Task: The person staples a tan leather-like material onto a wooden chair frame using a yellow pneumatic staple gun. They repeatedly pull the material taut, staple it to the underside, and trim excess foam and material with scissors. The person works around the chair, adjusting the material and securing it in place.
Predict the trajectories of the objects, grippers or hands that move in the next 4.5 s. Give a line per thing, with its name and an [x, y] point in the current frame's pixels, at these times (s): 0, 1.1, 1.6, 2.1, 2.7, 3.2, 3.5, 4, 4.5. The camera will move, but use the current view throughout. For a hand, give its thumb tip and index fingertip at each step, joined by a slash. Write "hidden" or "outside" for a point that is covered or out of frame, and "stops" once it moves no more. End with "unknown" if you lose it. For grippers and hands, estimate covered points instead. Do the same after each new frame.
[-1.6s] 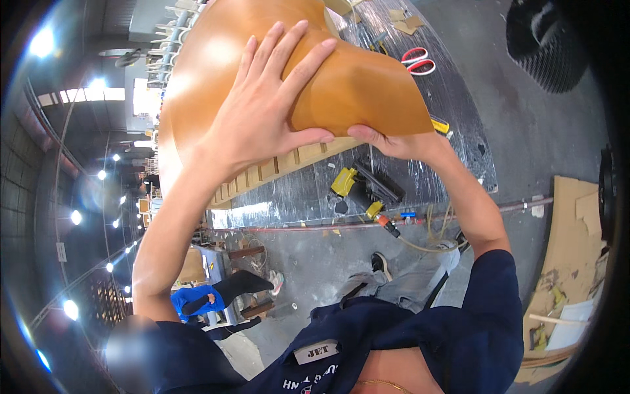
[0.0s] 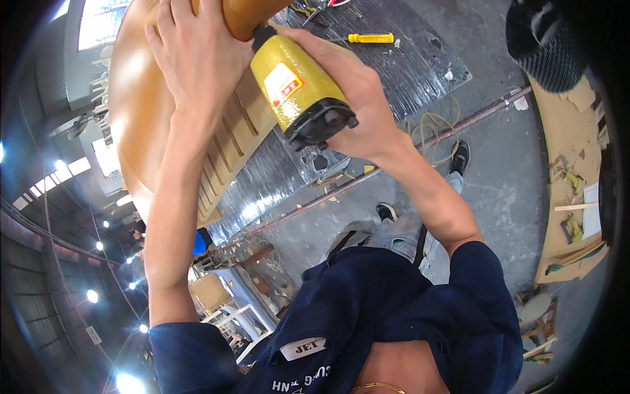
yellow pneumatic staple gun: [300, 91] [502, 171] [539, 69] outside outside outside stops
tan leather upholstery sheet: [148, 89] [187, 84] [201, 97] [227, 90] [218, 81] [181, 101] [184, 96] [180, 103] [191, 80]
left hand: [245, 27]/outside [263, 54]/[183, 64] [285, 30]/[202, 73] [276, 39]/[219, 101] [484, 83]/[472, 94] [178, 72]/[170, 85] [185, 29]/[172, 46] [199, 8]/[201, 16] [198, 53]/[188, 58]
right hand: [293, 111]/[289, 34] [498, 186]/[504, 147] [544, 92]/[524, 47] outside outside [284, 37]/[269, 54] [275, 29]/[261, 46] [251, 37]/[232, 45] [335, 20]/[286, 26]

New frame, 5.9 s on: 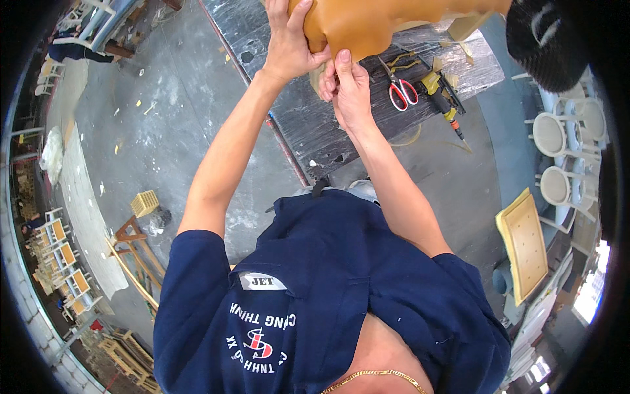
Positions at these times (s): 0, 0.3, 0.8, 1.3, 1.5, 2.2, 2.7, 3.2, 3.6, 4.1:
tan leather upholstery sheet: [369, 18] [309, 26] [302, 12] [368, 16] [355, 19] outside outside outside outside outside
left hand: [339, 45]/outside [335, 44]/outside [301, 55]/outside [298, 30]/[312, 2] [282, 18]/outside [323, 45]/outside [307, 57]/[292, 2] [300, 58]/[282, 1] [296, 55]/outside [292, 49]/outside
right hand: [346, 52]/[329, 78] [330, 52]/[311, 83] [323, 47]/[300, 71] [336, 52]/[314, 74] [337, 49]/[315, 72] [354, 93]/[348, 97] [419, 71]/[415, 73] [364, 98]/[362, 98] [378, 138]/[376, 140] [378, 130]/[374, 133]

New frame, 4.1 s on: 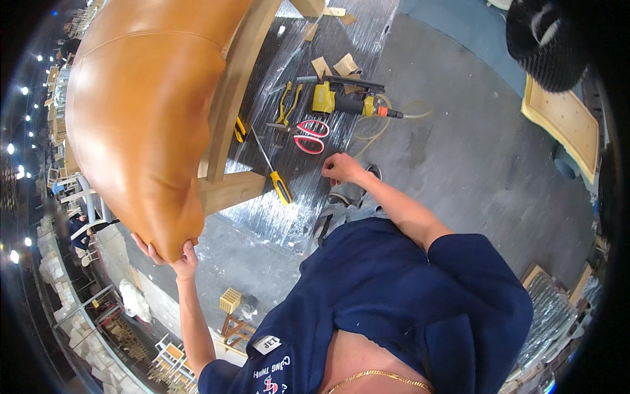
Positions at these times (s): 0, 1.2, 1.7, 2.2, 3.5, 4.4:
tan leather upholstery sheet: [148, 113] [135, 141] [146, 85] [158, 72] [148, 184] [140, 177]
small beige strip of staples: [335, 12] [335, 12] [335, 12] [340, 13] [216, 229] [212, 221]
left hand: [187, 241]/[146, 245] [190, 228]/[149, 234] [200, 241]/[161, 251] [215, 250]/[177, 256] [218, 204]/[172, 209] [220, 202]/[177, 208]
right hand: [325, 172]/[326, 175] [331, 165]/[332, 165] [336, 44]/[335, 37] [342, 16]/[350, 15] [220, 227]/[227, 219] [216, 224]/[219, 218]

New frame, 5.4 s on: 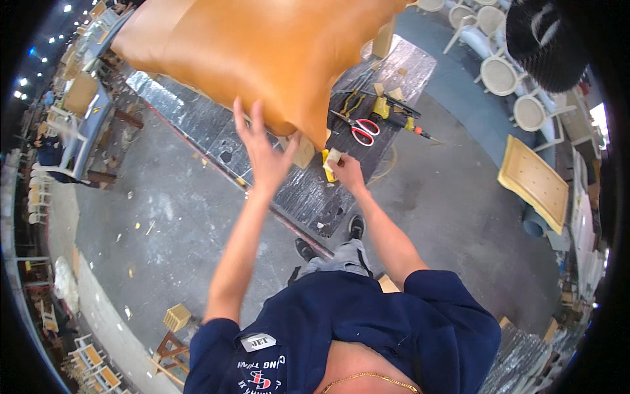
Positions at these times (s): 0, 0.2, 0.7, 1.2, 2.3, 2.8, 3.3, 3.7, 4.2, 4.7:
yellow pneumatic staple gun: [395, 112] [395, 112] [395, 112] [395, 112] [383, 112] [373, 127] [348, 136] [349, 132] [374, 118] [383, 113]
tan leather upholstery sheet: [266, 44] [273, 55] [289, 55] [313, 66] [319, 75] [309, 95] [313, 84] [315, 78] [306, 50] [306, 50]
small beige strip of staples: [333, 160] [336, 154] [346, 139] stops
left hand: [299, 133]/[258, 107] [267, 141]/[283, 126] [248, 125]/[227, 108] [306, 96]/[293, 42] [296, 110]/[316, 50] [282, 112]/[298, 44] [286, 106]/[306, 45] [284, 108]/[306, 47] [289, 209]/[253, 191] [287, 261]/[277, 253]
right hand: [329, 162]/[336, 158] [324, 124]/[323, 119] [298, 116]/[287, 135] [298, 119]/[283, 136] [381, 119]/[381, 99] [358, 141]/[358, 122] [323, 163]/[319, 114] [318, 164]/[320, 108] [374, 128]/[375, 104] [369, 115]/[373, 96]

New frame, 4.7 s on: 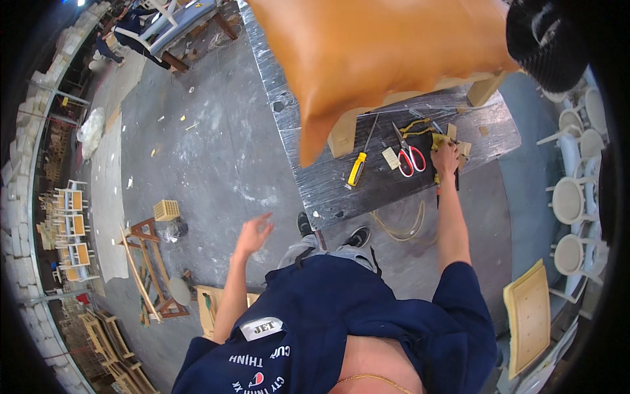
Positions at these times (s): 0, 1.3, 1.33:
yellow pneumatic staple gun: [443, 158] [403, 162] [403, 162]
tan leather upholstery sheet: [379, 44] [357, 41] [357, 41]
left hand: [272, 225]/[269, 213] [312, 85]/[306, 59] [313, 91]/[298, 64]
right hand: [428, 151]/[444, 137] [348, 134]/[354, 128] [350, 130]/[357, 128]

